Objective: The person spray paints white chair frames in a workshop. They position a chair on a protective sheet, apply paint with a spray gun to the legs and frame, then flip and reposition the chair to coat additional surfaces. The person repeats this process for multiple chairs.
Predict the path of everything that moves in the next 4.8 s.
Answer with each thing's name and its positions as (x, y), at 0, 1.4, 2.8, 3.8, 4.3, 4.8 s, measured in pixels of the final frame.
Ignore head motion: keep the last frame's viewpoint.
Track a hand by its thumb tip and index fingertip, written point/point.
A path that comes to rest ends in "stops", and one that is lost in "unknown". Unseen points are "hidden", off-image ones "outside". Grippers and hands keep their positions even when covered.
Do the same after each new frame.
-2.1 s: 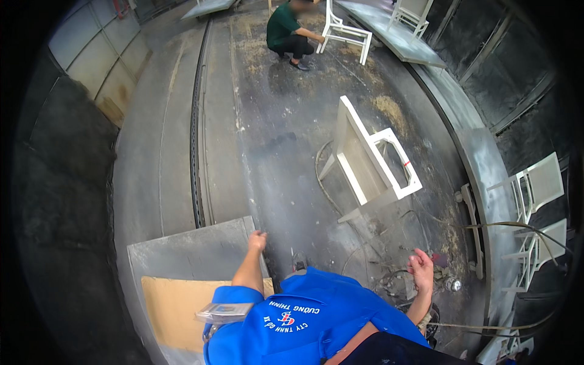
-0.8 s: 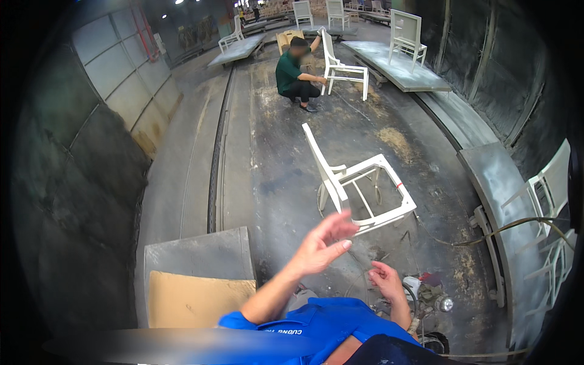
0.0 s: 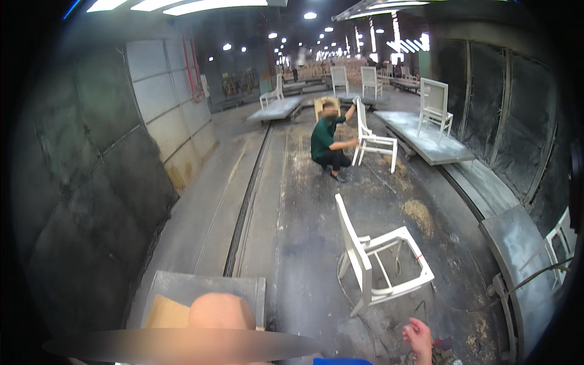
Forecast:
brown cardboard sheet: (169, 315) (169, 315) (169, 315) (213, 330) (216, 327) (219, 326)
spray gun with hose: hidden hidden hidden hidden (311, 338) (323, 329)
right hand: (406, 328)/(410, 319) (401, 324)/(404, 316) (397, 323)/(400, 314) (359, 303)/(365, 294) (318, 297)/(323, 288) (323, 276)/(327, 270)

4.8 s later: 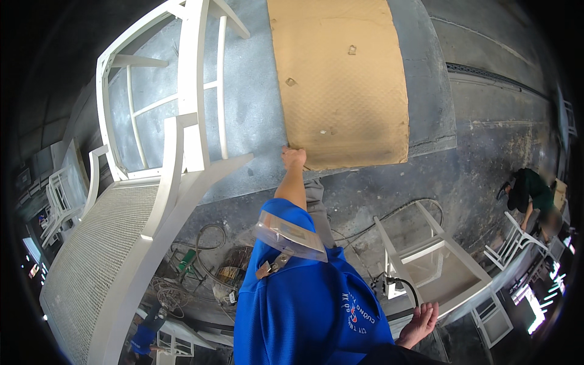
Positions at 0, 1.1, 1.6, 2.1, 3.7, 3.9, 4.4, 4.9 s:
brown cardboard sheet: (341, 82) (336, 83) (351, 76) (370, 69) (335, 252) (314, 252) (257, 245) (221, 270)
spray gun with hose: (378, 281) (360, 295) (364, 293) (356, 297) (316, 283) (311, 284) (292, 288) (290, 286)
left hand: (301, 150)/(283, 147) (296, 156)/(292, 153) (295, 138)/(303, 140) (332, 129)/(326, 122) (222, 257)/(223, 244) (201, 247)/(205, 236) (179, 244)/(182, 234) (168, 291)/(172, 285)
right hand: (432, 309)/(436, 302) (406, 323)/(410, 318) (397, 321)/(401, 316) (393, 318)/(400, 319) (337, 283)/(351, 275) (331, 283)/(346, 277) (305, 273)/(319, 266) (289, 274)/(300, 265)

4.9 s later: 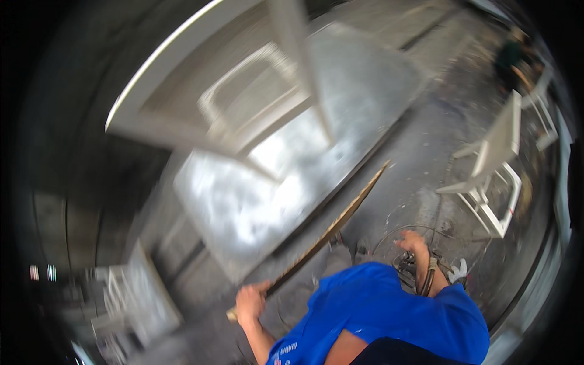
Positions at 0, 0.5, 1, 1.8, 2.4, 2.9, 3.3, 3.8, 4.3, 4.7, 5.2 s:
brown cardboard sheet: (324, 239) (274, 305) (243, 343) (185, 349) (147, 312) (132, 293) (125, 282) (139, 272) (135, 264) (142, 281) (145, 286)
white cane-back chair frame: (111, 306) (111, 306) (111, 306) (111, 306) (111, 306) (111, 306) (111, 306) (111, 306) (111, 306) (124, 299) (129, 305)
spray gun with hose: (404, 263) (382, 256) (332, 267) (272, 275) (229, 277) (184, 310) (180, 320) (172, 318) (166, 316) (175, 335) (165, 324)
left hand: (261, 294)/(266, 284) (245, 352)/(242, 342) outside outside (182, 358)/(178, 358) (155, 346)/(152, 344) (144, 330)/(143, 326) (159, 332)/(161, 330) (110, 338)/(104, 340) (98, 319)/(91, 319) (101, 328)/(94, 327)
right hand: (395, 243)/(401, 234) (359, 238)/(363, 225) (304, 254)/(306, 238) (263, 270)/(269, 262) (216, 276)/(217, 266) (159, 296)/(163, 290) (143, 294)/(143, 286) (142, 284)/(144, 279) (141, 290)/(142, 285) (152, 309)/(152, 300) (154, 310)/(155, 302)

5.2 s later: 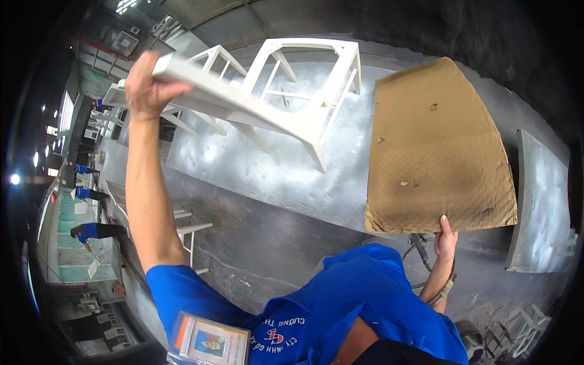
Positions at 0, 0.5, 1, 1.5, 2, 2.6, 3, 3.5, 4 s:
brown cardboard sheet: (433, 153) (438, 153) (422, 159) (402, 136) stops
spray gun with hose: (417, 245) (420, 252) (414, 250) (409, 248) (450, 264) (494, 235) (507, 211) (521, 175) (531, 131)
left hand: (194, 85)/(162, 58) (155, 115)/(130, 84) (142, 106)/(116, 78) (142, 101)/(116, 73) (175, 103)/(128, 95) (475, 329)/(476, 315) (477, 320)/(474, 310) (459, 342)/(463, 333) (383, 179)/(390, 138)
right hand: (443, 217)/(449, 206) (434, 219)/(440, 211) (408, 223)/(412, 216) (407, 238)/(384, 242) (502, 245)/(485, 211) (524, 185)/(530, 162) (439, 272)/(448, 262) (454, 239)/(453, 241) (525, 135)/(540, 107)

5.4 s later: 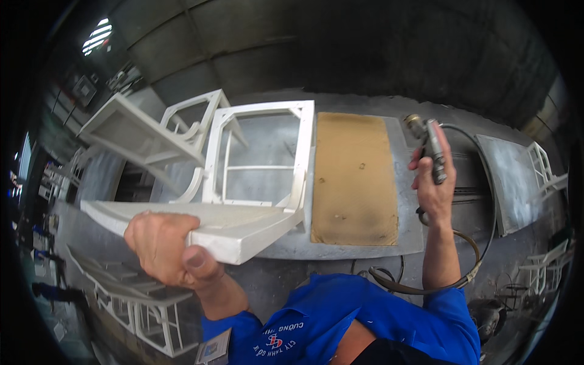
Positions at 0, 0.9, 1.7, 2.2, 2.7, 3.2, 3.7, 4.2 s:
white cane-back chair frame: (242, 196) (235, 202) (231, 222) (230, 226) (229, 226) (227, 221) (228, 188) (240, 133)
spray gun with hose: (431, 146) (274, 175) (302, 171) (292, 195) (297, 170) (303, 139) (420, 185) (460, 232)
left hand: (191, 247)/(194, 224) (174, 276)/(184, 240) (191, 355)/(186, 301) outside/(186, 327) outside/(192, 331) outside/(193, 327) (109, 196)/(97, 184) (189, 40)/(160, 45)
right hand: (419, 158)/(430, 124) (266, 190)/(266, 162) (299, 184)/(294, 156) (293, 206)/(276, 185) (296, 184)/(283, 159) (299, 150)/(293, 126) (416, 186)/(419, 166) (460, 232)/(465, 221)

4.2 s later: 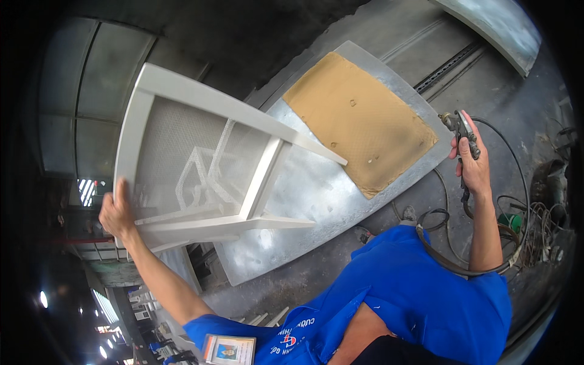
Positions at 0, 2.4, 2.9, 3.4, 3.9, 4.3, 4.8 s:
white cane-back chair frame: (228, 173) hidden (353, 110) (373, 99) (368, 98) (338, 96) (349, 99)
spray gun with hose: (463, 132) (292, 173) (456, 259) (532, 287) (520, 277) (516, 303) (513, 339)
right hand: (461, 135)/(462, 113) (285, 189)/(288, 159) (443, 275)/(457, 244) (522, 302)/(539, 266) (509, 293)/(525, 262) (505, 312)/(523, 289) (501, 349)/(522, 327)

